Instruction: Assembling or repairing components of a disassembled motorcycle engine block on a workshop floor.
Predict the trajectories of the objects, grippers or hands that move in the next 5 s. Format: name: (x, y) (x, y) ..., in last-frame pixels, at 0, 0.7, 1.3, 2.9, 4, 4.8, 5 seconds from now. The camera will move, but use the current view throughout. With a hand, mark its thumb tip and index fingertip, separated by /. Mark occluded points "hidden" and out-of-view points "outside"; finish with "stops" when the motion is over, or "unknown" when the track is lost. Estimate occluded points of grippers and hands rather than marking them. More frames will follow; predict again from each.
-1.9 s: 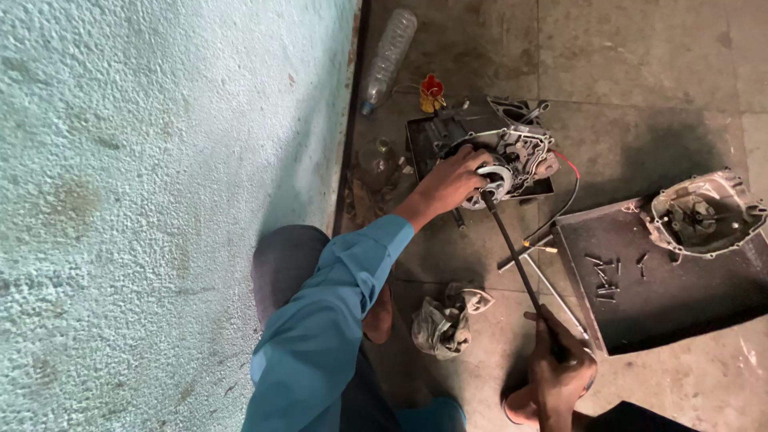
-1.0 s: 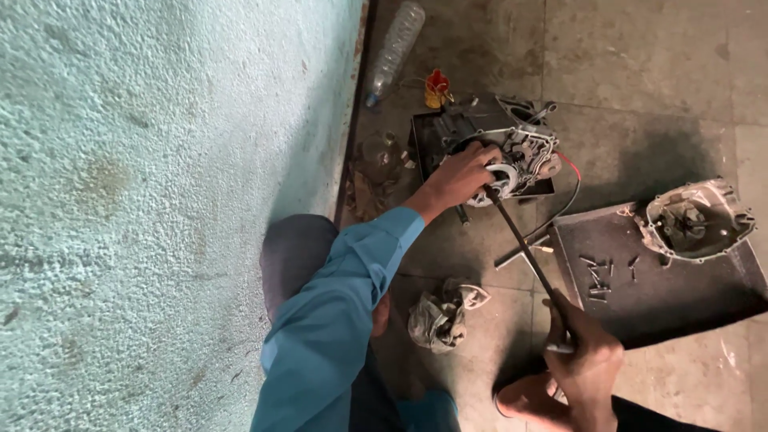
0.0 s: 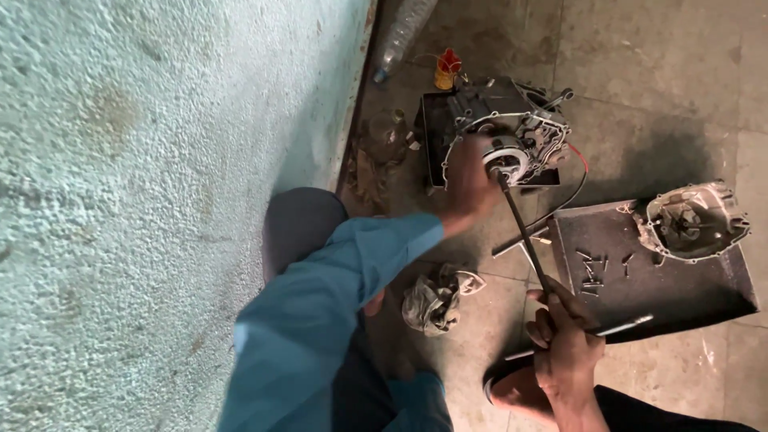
long dark T-handle socket wrench: (532, 254) (536, 236) (533, 242) (513, 270) (537, 262) (526, 267) (533, 262)
left hand: (492, 174)/(497, 152) (519, 196)/(530, 210) (524, 207)/(533, 217) (519, 234)/(523, 240) (520, 236)/(520, 239) (521, 241)/(523, 248) (523, 239)/(527, 249)
right hand: (555, 298)/(544, 278) (596, 260)/(554, 252) (570, 289)/(559, 276) (523, 360)/(521, 353) (594, 328)/(616, 308) (595, 334)/(606, 333) (560, 314)/(581, 283)

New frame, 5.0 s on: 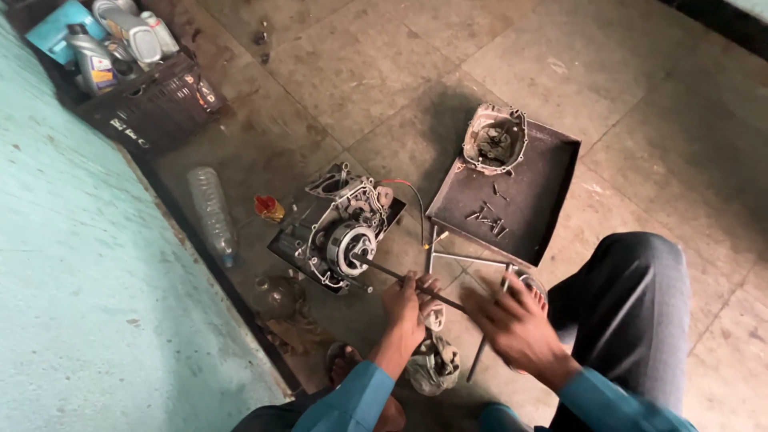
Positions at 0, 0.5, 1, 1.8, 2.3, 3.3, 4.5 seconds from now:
right hand: (474, 323)/(460, 293) (488, 307)/(493, 258) (485, 298)/(490, 257) (470, 311)/(455, 283) (461, 308)/(454, 285) (478, 289)/(469, 290) (491, 281)/(490, 271)

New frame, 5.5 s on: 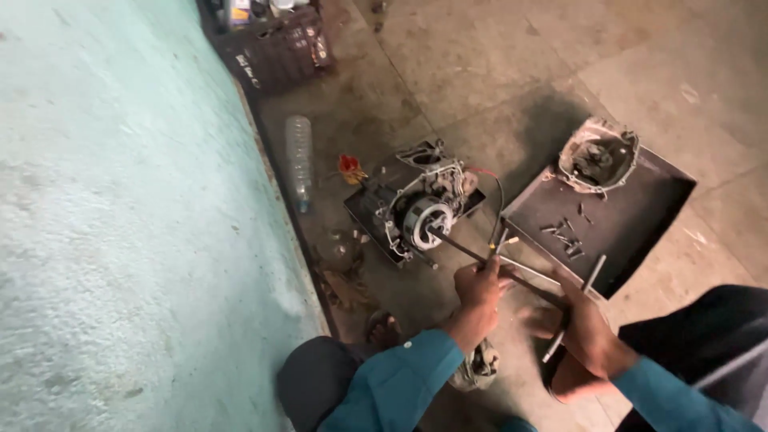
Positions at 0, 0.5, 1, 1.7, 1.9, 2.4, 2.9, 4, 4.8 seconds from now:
long dark T-handle socket wrench: (504, 271) (503, 270) (504, 272) (503, 271) (502, 268) (502, 267) (509, 260) (489, 255) (476, 244)
left hand: (497, 255)/(506, 264) (493, 253)/(504, 259) (496, 253)/(503, 260) (500, 253)/(507, 260) (495, 250)/(504, 258) (497, 251)/(506, 257) (503, 247)/(511, 253) (441, 231)/(408, 224) (425, 219)/(387, 208)
right hand: (553, 313)/(557, 272) (541, 270)/(507, 276) (560, 275)/(553, 267) (573, 317)/(601, 279) (571, 306)/(588, 277) (542, 305)/(545, 267) (556, 288)/(575, 250) (535, 296)/(517, 258) (524, 268)/(509, 269)

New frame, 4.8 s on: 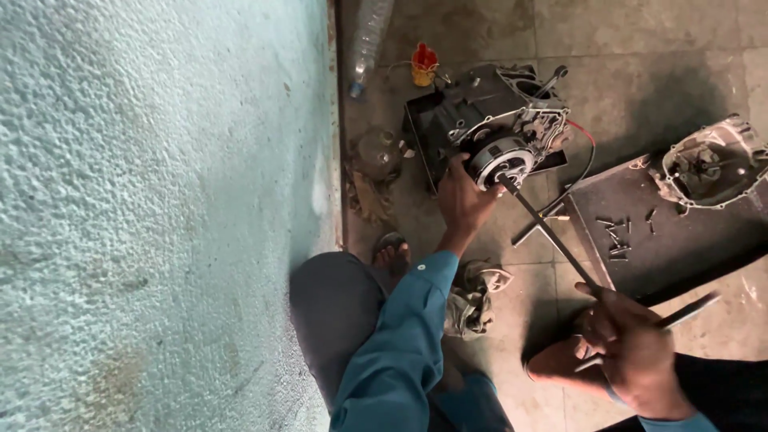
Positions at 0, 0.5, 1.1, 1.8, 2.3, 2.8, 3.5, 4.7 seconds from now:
long dark T-handle socket wrench: (559, 246) (560, 262) (572, 274) (568, 265) (555, 277) (559, 271) (571, 258) (571, 284)
left hand: (504, 185)/(466, 153) (506, 183)/(467, 149) (508, 183)/(470, 155) (506, 185)/(468, 148) (507, 185)/(466, 148) (507, 184)/(469, 149) (515, 188)/(475, 148) (554, 253)/(566, 254)
right hand: (606, 299)/(584, 290) (603, 344)/(695, 319) (602, 335)/(716, 315) (622, 318)/(606, 319) (580, 326)/(582, 308) (594, 322)/(590, 302) (613, 296)/(597, 283) (632, 361)/(608, 365)

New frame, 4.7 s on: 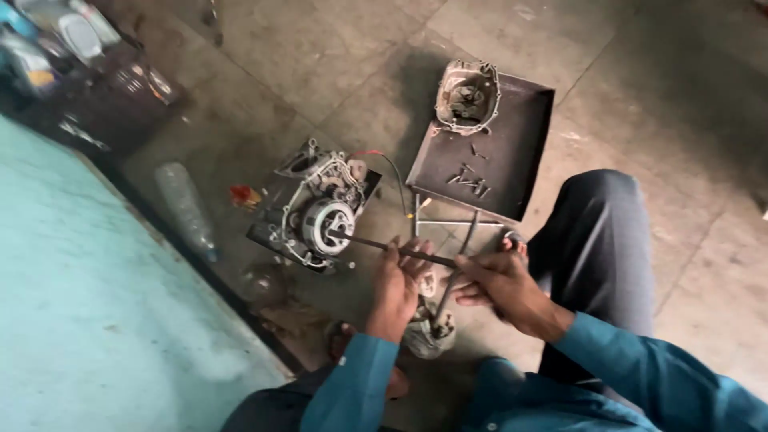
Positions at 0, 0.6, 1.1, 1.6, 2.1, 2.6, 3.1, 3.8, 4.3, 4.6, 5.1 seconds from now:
long dark T-handle socket wrench: (406, 253) (397, 262) (403, 258) (399, 255) (403, 260) (399, 269) (395, 252) (416, 253) (414, 254) (428, 251) (415, 253)
left hand: (387, 243)/(399, 235) (389, 253)/(397, 251) (392, 253)/(400, 249) (397, 254)/(400, 253) (397, 257)/(402, 256) (395, 261)/(406, 262) (407, 248)/(422, 253) (415, 248)/(428, 251) (417, 247)/(430, 248) (415, 243)/(418, 239) (410, 246)/(415, 239)
right hand: (463, 266)/(464, 280) (482, 268)/(491, 236) (462, 268)/(460, 272) (463, 265)/(469, 272) (488, 296)/(456, 269) (475, 279)/(482, 229) (442, 299)/(435, 288) (463, 307)/(443, 260) (461, 263)/(450, 239) (468, 258)/(465, 261) (472, 290)/(434, 256)

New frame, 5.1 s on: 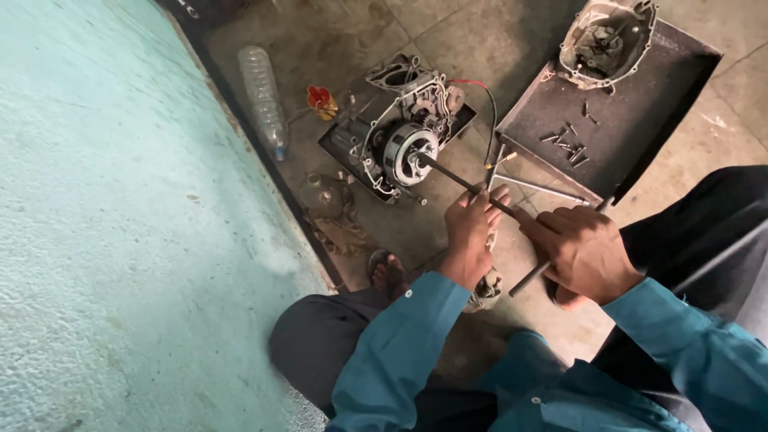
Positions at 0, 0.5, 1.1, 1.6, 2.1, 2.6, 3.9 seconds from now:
left hand: (483, 192)/(490, 187) (478, 189)/(483, 185) (477, 191)/(486, 186) (490, 194)/(497, 196) (490, 185)/(498, 188) (499, 193)/(509, 191) (483, 194)/(497, 187)
right hand: (543, 257)/(515, 209) (545, 246)/(520, 210) (543, 243)/(499, 199) (536, 236)/(504, 197) (528, 219)/(510, 207) (542, 251)/(530, 218) (536, 248)/(506, 210)

